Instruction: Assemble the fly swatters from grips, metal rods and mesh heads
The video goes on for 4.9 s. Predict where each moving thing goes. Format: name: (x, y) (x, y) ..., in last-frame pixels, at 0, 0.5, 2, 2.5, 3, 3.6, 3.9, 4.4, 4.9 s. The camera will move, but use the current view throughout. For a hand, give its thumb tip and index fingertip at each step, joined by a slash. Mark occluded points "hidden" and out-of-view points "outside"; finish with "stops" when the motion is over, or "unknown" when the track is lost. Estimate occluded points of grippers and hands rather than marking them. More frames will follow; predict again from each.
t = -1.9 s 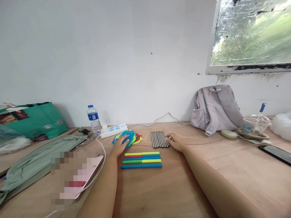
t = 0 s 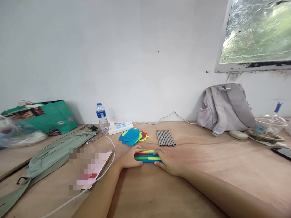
blue grip: (155, 162) (154, 161) (159, 162) (159, 162) (159, 162) (159, 162) (159, 162) (159, 162) (162, 159)
metal rod: (172, 137) (172, 137) (172, 137) (172, 137) (172, 137) (172, 137) (174, 137) (179, 139) (192, 129)
bunch of colored grips: (148, 156) (149, 155) (154, 155) stops
left hand: (142, 165)/(147, 151) (143, 161)/(147, 150) (139, 149)/(141, 145) (127, 142)/(128, 144) unknown
right hand: (156, 163)/(154, 157) (156, 163)/(154, 157) (176, 141)/(175, 141) (218, 136)/(221, 139) (203, 135)/(206, 135) (178, 145)/(174, 144) (178, 145)/(178, 146) (182, 141)/(182, 140) (191, 132)/(191, 133)

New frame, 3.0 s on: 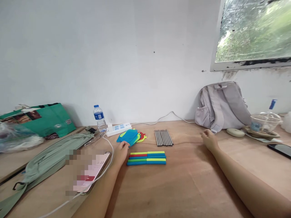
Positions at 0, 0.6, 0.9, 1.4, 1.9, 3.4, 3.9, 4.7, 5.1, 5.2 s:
blue grip: (156, 163) (156, 163) (156, 163) (157, 162) (160, 159) (160, 156) (162, 158) (167, 165) (169, 168) (169, 167)
metal rod: (170, 137) (170, 137) (172, 137) (177, 139) (189, 129) (190, 154) (191, 154) (190, 163) (192, 166) (192, 165)
right hand: (200, 134)/(204, 134) (176, 145)/(172, 144) (176, 145)/(176, 145) (180, 140)/(179, 139) (188, 131)/(189, 132) (182, 147)/(179, 152) (182, 147)/(179, 153) (177, 156)/(180, 172) (176, 160)/(175, 175) (175, 159)/(174, 174)

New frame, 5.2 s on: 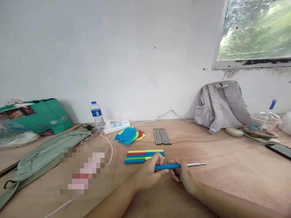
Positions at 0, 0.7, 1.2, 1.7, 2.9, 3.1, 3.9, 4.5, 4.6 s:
blue grip: (167, 167) (163, 160) (167, 163) (174, 167) (179, 156) (179, 155) (189, 162) (186, 150) (186, 151)
metal rod: (192, 165) (180, 154) (180, 156) (184, 148) (190, 146) (190, 146) (180, 141) (171, 144) (171, 145)
blue mesh swatter head: (127, 134) (127, 134) (127, 134) (127, 134) (128, 135) (127, 137) (132, 135) (146, 146) (145, 148)
left hand: (167, 170)/(161, 167) (164, 163)/(162, 159) (166, 166)/(166, 165) (174, 173)/(173, 166) (122, 143)/(126, 134) (122, 143)/(126, 137) (127, 134)/(128, 131) (140, 137)/(139, 135) (139, 136)/(139, 136)
right hand: (174, 158)/(173, 174) (179, 150)/(185, 158) (180, 151)/(185, 158) (172, 153)/(176, 161) (177, 148)/(181, 153) (177, 148)/(181, 153) (179, 143)/(182, 150) (178, 150)/(174, 147) (178, 150)/(173, 147)

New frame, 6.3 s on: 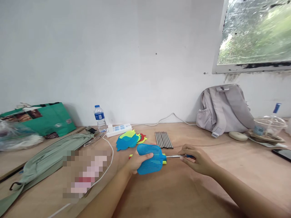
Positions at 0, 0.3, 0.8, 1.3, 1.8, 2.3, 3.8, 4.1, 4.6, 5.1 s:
blue grip: (192, 157) (191, 160) (195, 159) (195, 157) (203, 152) (201, 156) (236, 156) stops
metal rod: (176, 156) (176, 159) (179, 161) (180, 158) (180, 156) (177, 158) (217, 143) stops
metal rod: (170, 140) (170, 140) (170, 140) (170, 140) (170, 140) (170, 140) (170, 140) (170, 140) (172, 141) (179, 144)
blue mesh swatter head: (150, 159) (151, 161) (157, 164) (160, 172) (156, 162) (154, 160) (202, 134) stops
left hand: (154, 155)/(154, 146) (159, 159)/(158, 148) (164, 165)/(168, 159) (166, 172)/(174, 170) (163, 158)/(161, 149) (161, 160)/(160, 151) (147, 155)/(149, 156) (148, 160)/(151, 161) (140, 165)/(140, 165) (141, 168)/(143, 165)
right hand: (182, 159)/(178, 157) (181, 161)/(177, 159) (184, 161)/(185, 166) (183, 159)/(185, 164) (185, 157)/(181, 154) (181, 159)/(179, 158) (190, 147)/(186, 145) (175, 154)/(171, 147) (177, 152)/(176, 151) (182, 147)/(183, 147)

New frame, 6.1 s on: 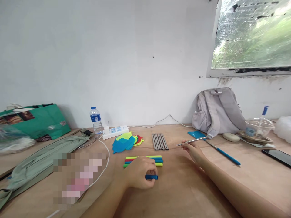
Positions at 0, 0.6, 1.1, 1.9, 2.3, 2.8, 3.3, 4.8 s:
blue grip: (150, 177) (157, 169) (158, 167) (164, 173) (161, 165) (177, 145) (171, 149) hidden
metal rod: (193, 141) (187, 161) (185, 159) (185, 171) (185, 168) (203, 152) (195, 158) (171, 169)
blue mesh swatter head: (124, 144) (124, 144) (124, 144) (124, 144) (124, 144) (126, 143) (126, 144) (137, 142)
left hand: (152, 180)/(156, 180) (160, 172)/(164, 168) (163, 169)/(166, 165) (168, 177)/(167, 174) (159, 169)/(162, 164) (115, 152)/(119, 145) (118, 152)/(123, 145) (148, 150)/(145, 148)
right hand: (183, 143)/(183, 143) (184, 148)/(176, 164) (175, 154)/(172, 161) (170, 167)/(172, 181) (168, 158)/(166, 176) (186, 142)/(185, 153) (178, 150)/(180, 155) (169, 172)/(170, 170)

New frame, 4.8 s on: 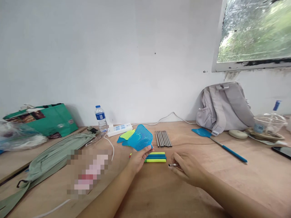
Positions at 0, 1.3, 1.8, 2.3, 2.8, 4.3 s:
metal rod: (174, 165) (167, 156) (168, 155) (169, 157) (168, 157) (185, 165)
blue mesh swatter head: (140, 139) (143, 142) (144, 147) (145, 148) (146, 150) (171, 186)
left hand: (151, 146)/(149, 145) (155, 151)/(153, 150) (158, 153)/(156, 154) (160, 155)/(159, 159) (161, 156)/(161, 161) (172, 182)/(177, 181)
right hand: (172, 167)/(173, 166) (171, 161)/(166, 157) (172, 160)/(166, 155) (170, 158)/(169, 164) (170, 157)/(172, 168) (185, 156)/(194, 159)

